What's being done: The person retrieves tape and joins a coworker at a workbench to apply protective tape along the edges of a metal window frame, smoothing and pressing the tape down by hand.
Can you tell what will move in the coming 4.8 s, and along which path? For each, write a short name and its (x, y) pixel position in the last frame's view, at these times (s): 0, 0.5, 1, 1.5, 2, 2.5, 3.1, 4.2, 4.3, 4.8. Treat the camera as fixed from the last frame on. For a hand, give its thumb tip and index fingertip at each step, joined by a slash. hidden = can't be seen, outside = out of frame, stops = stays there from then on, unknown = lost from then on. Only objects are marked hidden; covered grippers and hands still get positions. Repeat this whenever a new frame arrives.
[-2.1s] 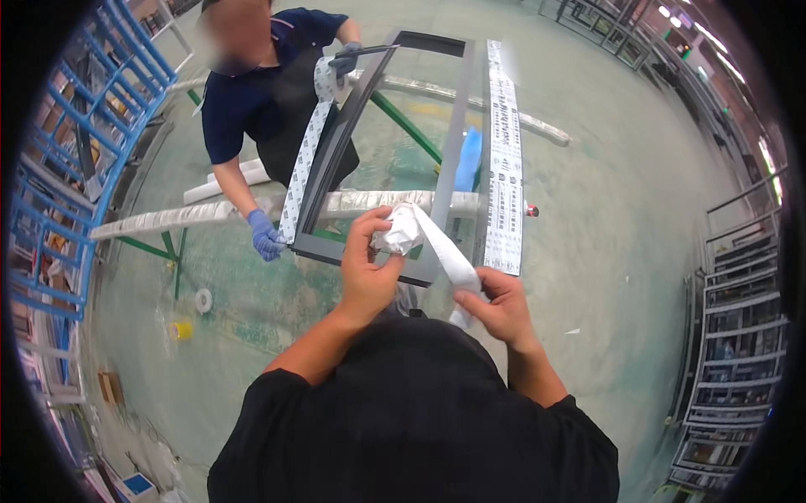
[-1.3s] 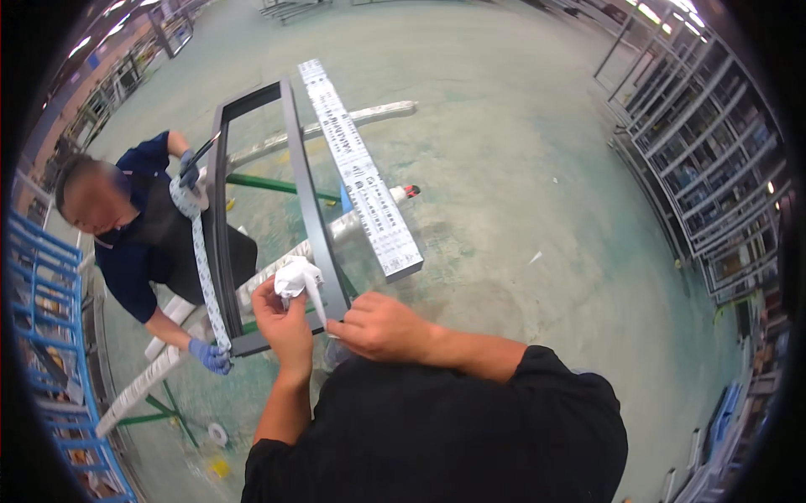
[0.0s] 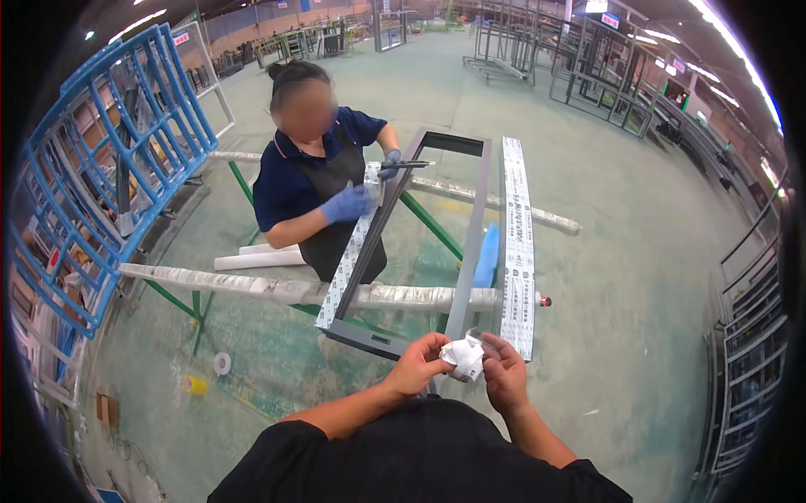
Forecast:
crumpled white tape wad: (462, 357) (457, 355) (445, 364) (460, 358) (447, 354) (450, 355) (450, 350) (452, 339) (453, 339) (440, 332)
left hand: (451, 365)/(454, 345) (443, 365)/(454, 337) (439, 337)/(456, 351) (410, 342)/(412, 336) (342, 389)/(345, 391) (313, 314)/(316, 321) (329, 317)/(324, 326) (370, 336)/(374, 299) stops
right hand: (486, 361)/(486, 334) (461, 374)/(469, 342) (445, 382)/(458, 344) (454, 360)/(456, 348) (440, 363)/(446, 342) (442, 362)/(449, 344) (442, 351)/(450, 339) (445, 333)/(455, 331) (446, 333)/(456, 331) (432, 329)/(445, 327)

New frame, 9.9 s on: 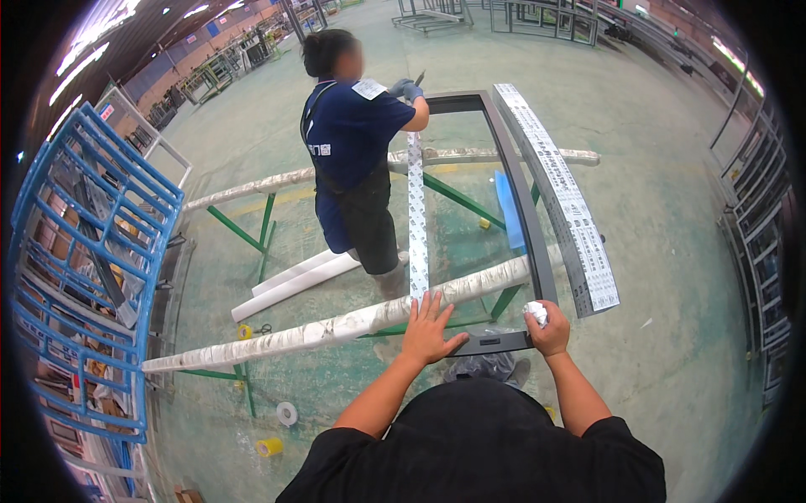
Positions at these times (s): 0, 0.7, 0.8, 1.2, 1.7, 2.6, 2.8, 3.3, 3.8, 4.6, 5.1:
crumpled white tape wad: (535, 313) (536, 313) (536, 313) (536, 313) (536, 312) (525, 276) (515, 252) (510, 250) (511, 251) (515, 250) (506, 249)
right hand: (529, 313)/(538, 304) (529, 313)/(538, 305) (529, 313)/(538, 304) (529, 314)/(538, 304) (529, 313)/(538, 304) (520, 284)/(525, 266) (513, 260)/(515, 246) (509, 255)/(511, 241) (506, 270)/(510, 240) (512, 262)/(514, 238) (504, 259)/(507, 237)

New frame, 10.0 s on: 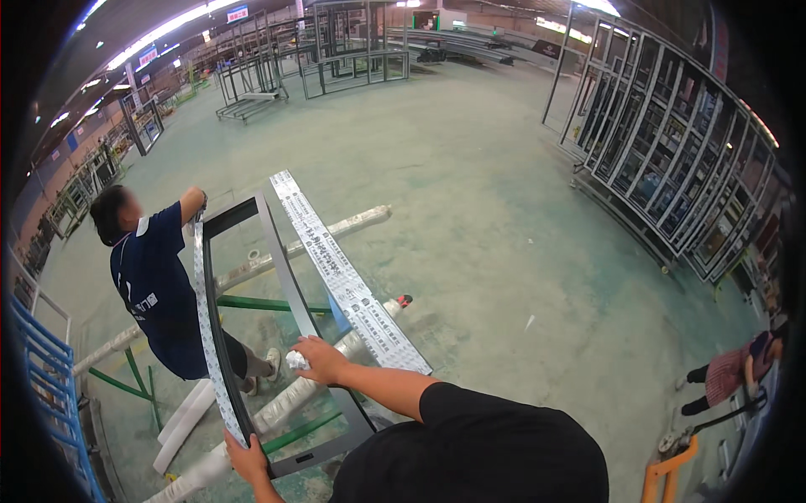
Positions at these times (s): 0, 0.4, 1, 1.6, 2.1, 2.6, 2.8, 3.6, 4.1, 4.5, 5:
crumpled white tape wad: (297, 361) (293, 362) (303, 351) (308, 349) (312, 350) (303, 357) stops
right hand: (299, 372)/(293, 349) (294, 372)/(289, 350) (306, 364)/(299, 341) (309, 357)/(302, 338) (311, 360)/(304, 339) (304, 367)/(299, 346) stops

